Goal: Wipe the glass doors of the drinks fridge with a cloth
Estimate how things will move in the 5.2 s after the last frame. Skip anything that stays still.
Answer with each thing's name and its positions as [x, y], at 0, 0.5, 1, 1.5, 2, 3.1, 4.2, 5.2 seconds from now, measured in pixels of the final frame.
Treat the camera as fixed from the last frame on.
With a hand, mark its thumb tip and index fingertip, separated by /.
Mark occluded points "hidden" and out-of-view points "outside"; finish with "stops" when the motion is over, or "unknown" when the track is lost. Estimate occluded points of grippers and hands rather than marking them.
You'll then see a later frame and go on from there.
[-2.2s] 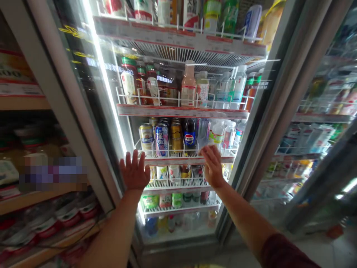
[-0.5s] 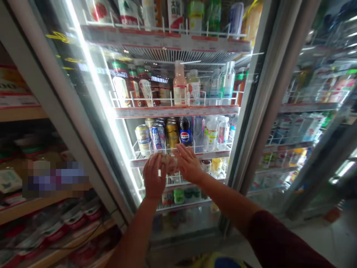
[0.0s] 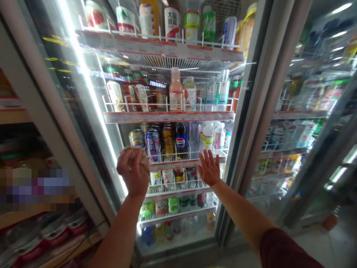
small beige cloth: [137, 157] [140, 137] [175, 138] [186, 161] [176, 158] [107, 145] [175, 158] [179, 120]
left hand: [142, 165]/[142, 153] [158, 153]/[154, 139] [180, 153]/[188, 141] [179, 168]/[193, 159] [169, 168]/[184, 159] [133, 162]/[122, 147] [179, 168]/[180, 154] [190, 145]/[193, 130]

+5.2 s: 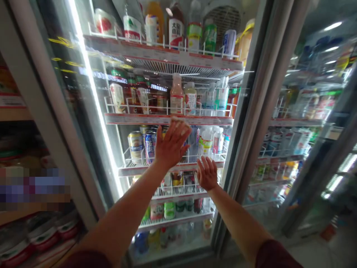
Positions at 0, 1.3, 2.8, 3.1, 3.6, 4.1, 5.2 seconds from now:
small beige cloth: [179, 124] [139, 119] [122, 168] [106, 133] [150, 138] [185, 147] [219, 140]
left hand: [189, 148]/[192, 134] [159, 143]/[157, 127] [138, 176]/[134, 162] [134, 153]/[123, 135] [167, 155]/[163, 138] [194, 171]/[190, 151] [141, 157]/[131, 142]
right hand: [198, 170]/[198, 161] [198, 170]/[197, 161] [198, 170]/[197, 161] [199, 170]/[197, 160] [198, 170]/[198, 160] [192, 167]/[198, 152] [218, 150]/[220, 140]

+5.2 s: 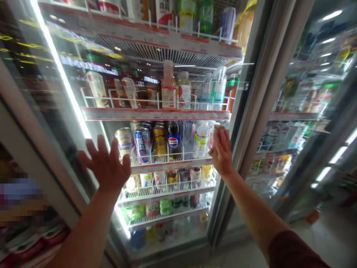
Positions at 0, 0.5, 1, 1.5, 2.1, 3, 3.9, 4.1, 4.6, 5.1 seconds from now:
small beige cloth: [216, 137] [206, 123] [177, 119] [145, 131] [129, 131] [139, 138] [197, 125] [202, 147] [220, 151] [231, 141]
right hand: [215, 148]/[217, 138] [203, 141]/[209, 128] [177, 142]/[177, 128] [151, 148]/[144, 133] [137, 149]/[121, 135] [149, 154]/[136, 139] [195, 144]/[198, 131] [200, 154]/[204, 141] [216, 155]/[222, 142] [225, 147]/[233, 133]

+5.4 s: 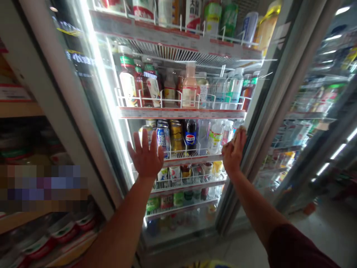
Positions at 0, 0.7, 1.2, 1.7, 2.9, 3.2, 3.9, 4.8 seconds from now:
small beige cloth: [238, 135] [201, 110] [173, 115] [164, 135] [164, 128] [178, 104] [186, 128] [209, 127]
right hand: [233, 142]/[240, 130] [199, 131]/[202, 116] [176, 136]/[172, 119] [172, 146]/[165, 134] [171, 145]/[165, 129] [179, 131]/[179, 112] [196, 142]/[190, 129] [211, 144]/[211, 132]

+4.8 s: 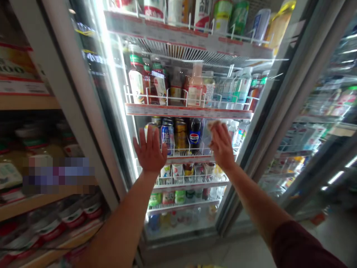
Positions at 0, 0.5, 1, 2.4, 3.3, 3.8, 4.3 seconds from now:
small beige cloth: [214, 127] [243, 124] [243, 128] [159, 129] [171, 121] [195, 111] [201, 116]
right hand: [214, 143]/[215, 132] [236, 141]/[242, 128] [230, 144]/[238, 131] [168, 140]/[159, 126] [182, 137]/[174, 124] [195, 134]/[194, 120] [198, 139]/[200, 126]

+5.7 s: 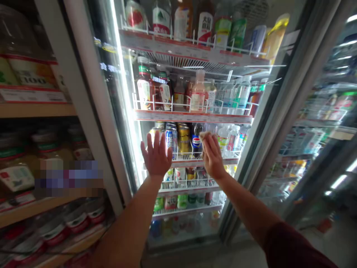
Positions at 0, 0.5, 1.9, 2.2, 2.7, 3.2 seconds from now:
small beige cloth: [205, 137] [230, 149] [196, 143] [181, 131] [184, 156] [163, 127]
left hand: [170, 149]/[164, 134] [170, 149]/[164, 134] [170, 149]/[163, 135] [170, 148]/[162, 134] [190, 169]/[187, 154] [180, 142]/[169, 126]
right hand: [207, 149]/[208, 139] [226, 158]/[232, 147] [200, 152]/[200, 142] [185, 148]/[180, 136] [195, 164]/[196, 149] [224, 161]/[226, 150]

